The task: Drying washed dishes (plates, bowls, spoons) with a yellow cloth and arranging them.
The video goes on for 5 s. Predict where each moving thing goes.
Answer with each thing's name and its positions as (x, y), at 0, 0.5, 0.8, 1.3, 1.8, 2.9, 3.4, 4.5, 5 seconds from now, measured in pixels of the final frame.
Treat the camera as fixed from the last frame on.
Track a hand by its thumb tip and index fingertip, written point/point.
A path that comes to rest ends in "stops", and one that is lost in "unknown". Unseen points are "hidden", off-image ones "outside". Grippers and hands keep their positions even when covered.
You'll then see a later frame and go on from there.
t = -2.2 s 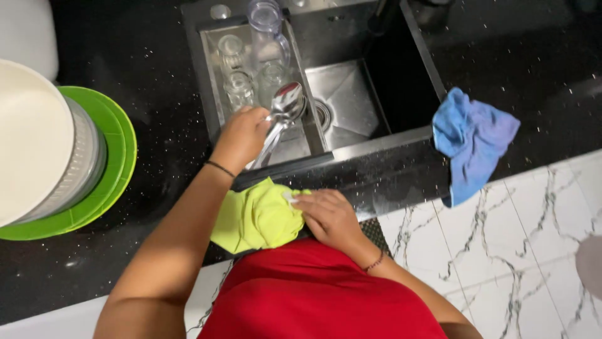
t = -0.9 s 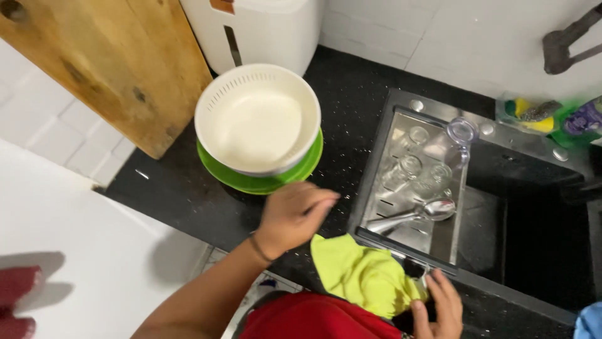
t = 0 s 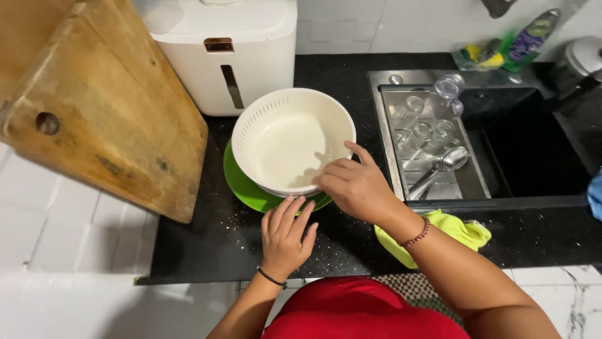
white plastic colander bowl: (293, 142) (364, 102) (563, 103) outside (437, 215) (368, 226) (352, 226) (403, 226) (419, 236)
yellow cloth: (437, 237) (437, 237) (437, 237) (437, 237) (437, 237) (437, 237) (437, 237) outside (418, 251)
blue cloth: (595, 195) (595, 195) (595, 195) (595, 195) (595, 195) (575, 221) outside outside outside
left hand: (314, 224)/(311, 203) (313, 224)/(308, 199) (326, 224)/(313, 202) (454, 242)/(449, 216) (454, 245)/(411, 203) (359, 261)/(364, 242) (364, 271)/(358, 256) (384, 258)/(365, 205) (384, 265)/(380, 212)
right hand: (324, 184)/(321, 181) (416, 159)/(416, 153) outside outside (502, 291)/(497, 285) (519, 220)/(535, 191) (592, 198)/(601, 175) outside (403, 291)/(393, 259)

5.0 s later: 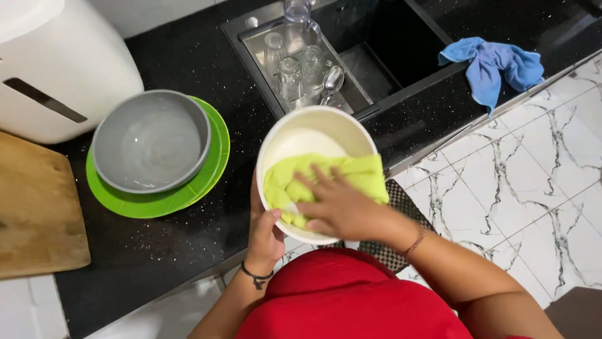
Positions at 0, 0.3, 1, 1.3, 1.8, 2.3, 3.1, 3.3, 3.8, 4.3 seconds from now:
white plastic colander bowl: (317, 169) (320, 176) (361, 134) (365, 125) (385, 105) (381, 100) (381, 98) (373, 116) (396, 116) (380, 123)
yellow cloth: (315, 184) (329, 162) (365, 139) (372, 153) (380, 144) (388, 143) (384, 159) (389, 144) (392, 155) (386, 133)
left hand: (278, 213)/(263, 166) (291, 218)/(261, 169) (356, 175)/(309, 138) (348, 154)/(303, 131) (367, 138)/(328, 110) (385, 132)/(316, 101) (382, 139)/(327, 115) (365, 149)/(320, 127) (377, 152)/(338, 131) (363, 153)/(326, 129)
right hand: (310, 226)/(293, 202) (297, 194)/(293, 173) (355, 135)/(344, 119) (377, 165)/(367, 147) (395, 162)/(383, 147) (394, 150)/(392, 145) (394, 168)/(383, 153) (391, 147)/(385, 131) (374, 157)/(366, 146) (383, 122)/(376, 107)

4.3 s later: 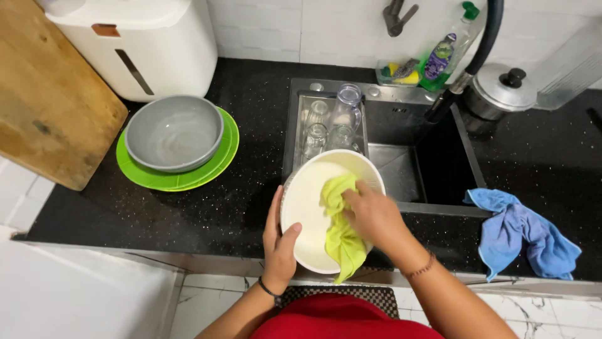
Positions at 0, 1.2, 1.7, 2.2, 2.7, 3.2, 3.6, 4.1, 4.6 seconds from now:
white plastic colander bowl: (329, 210) (336, 211) (313, 194) (355, 270) (340, 210) (363, 208) (326, 165) (328, 166) (336, 193)
yellow cloth: (342, 224) (339, 216) (303, 247) (424, 298) (480, 169) (410, 151) (312, 212) (398, 221) (381, 168)
left hand: (297, 225)/(284, 189) (309, 229)/(292, 186) (275, 215)/(253, 173) (308, 261)/(310, 211) (297, 213)/(297, 228) (336, 215)/(327, 225) (290, 192)/(299, 178) (256, 173)/(279, 159) (295, 181)/(314, 182)
right hand: (346, 214)/(348, 198) (341, 185)/(341, 178) (313, 271)/(309, 238) (425, 307)/(427, 287) (494, 189)/(486, 151) (405, 181)/(405, 155) (324, 242)/(321, 234) (358, 204)/(361, 182) (367, 197)/(371, 170)

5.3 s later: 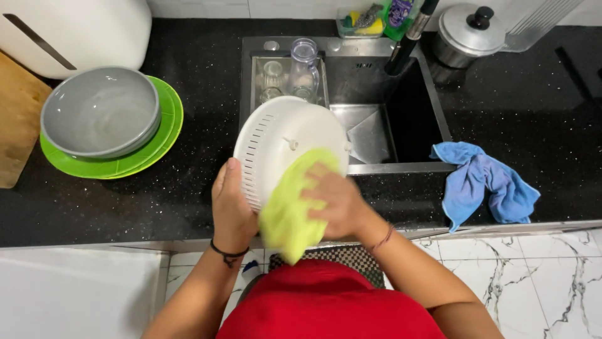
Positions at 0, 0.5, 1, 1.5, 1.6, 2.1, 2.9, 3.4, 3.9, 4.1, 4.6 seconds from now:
white plastic colander bowl: (292, 158) (290, 184) (253, 176) (243, 103) (246, 102) (242, 114) (245, 140) (240, 113) (257, 148) (280, 159) (279, 132)
yellow cloth: (295, 202) (319, 173) (293, 152) (293, 192) (264, 201) (231, 165) (356, 120) (265, 165) (341, 210) (347, 234) (273, 187)
left hand: (230, 160)/(255, 155) (257, 176)/(270, 184) (220, 167)/(229, 178) (173, 108)/(201, 97) (178, 107)/(206, 97) (205, 129)/(228, 130) (185, 120)/(203, 129) (177, 107)/(204, 106) (197, 121)/(228, 122) (220, 132)/(238, 124) (249, 169)/(245, 120)
right hand: (307, 223)/(309, 212) (314, 187)/(319, 157) (292, 142)/(285, 125) (250, 175)/(259, 150) (237, 184)/(244, 163) (204, 172)/(204, 149) (329, 126)/(327, 117) (237, 180)/(236, 155) (321, 192)/(309, 174) (315, 210)/(311, 195) (247, 203)/(246, 168)

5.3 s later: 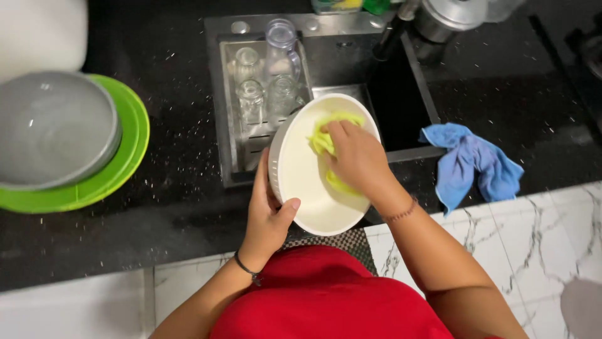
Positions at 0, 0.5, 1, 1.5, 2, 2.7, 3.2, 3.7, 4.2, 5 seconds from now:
white plastic colander bowl: (323, 164) (311, 160) (136, 190) (185, 109) (159, 14) (160, 40) stops
grey bowl: (49, 130) (49, 130) (49, 130) (49, 130) (49, 130) (49, 130) (77, 130) (71, 123) (340, 55) (288, 162)
yellow cloth: (335, 149) (328, 217) (279, 213) (268, 205) (268, 205) (268, 205) (268, 205) (268, 205) (268, 205) (287, 204)
left hand: (299, 198)/(270, 150) (283, 198)/(247, 160) (99, 268)/(70, 238) (39, 266)/(77, 203) outside (1, 219)/outside (23, 231)/(6, 203) (36, 236)/(17, 210) (136, 223)/(117, 190) (260, 228)/(245, 184)
right hand: (325, 154)/(327, 133) (332, 213)/(317, 203) (262, 223)/(248, 195) (246, 170)/(236, 161) (171, 59)/(181, 46) (95, 126)/(77, 92) (120, 175)/(112, 169) (128, 181)/(119, 175) (358, 126)/(368, 136) (348, 215)/(340, 215)

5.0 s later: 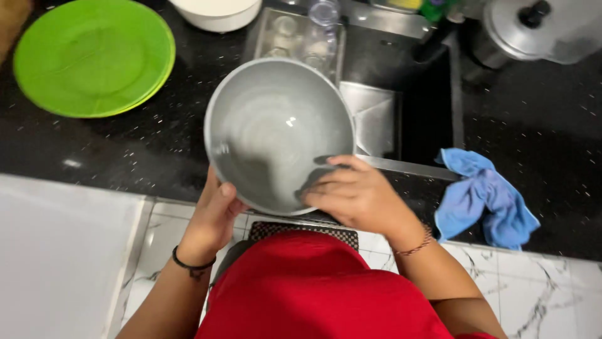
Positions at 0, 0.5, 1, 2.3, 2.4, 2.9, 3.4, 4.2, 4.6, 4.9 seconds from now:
grey bowl: (279, 137) (164, 143) (211, 133) (261, 160) (261, 153) (290, 143) (309, 147) (335, 136) (337, 147) (341, 129)
yellow cloth: (274, 182) (285, 184) (385, 169) (251, 156) (271, 146) (282, 165) (299, 167) (306, 174) (315, 180) (321, 167)
left hand: (228, 184)/(234, 145) (121, 207)/(134, 170) (163, 170)/(172, 151) (214, 177)/(220, 124) (219, 171)/(220, 116) (253, 167)/(243, 111) (278, 169)/(267, 112) (298, 159)/(283, 101) (304, 167)/(284, 106) (315, 170)/(270, 98)
right hand: (317, 202)/(309, 199) (289, 185)/(291, 158) (389, 134)/(373, 126) (237, 162)/(230, 140) (265, 158)/(260, 141) (275, 202)/(271, 168) (298, 191)/(293, 166) (305, 198)/(306, 181) (296, 204)/(295, 175) (318, 191)/(314, 178)

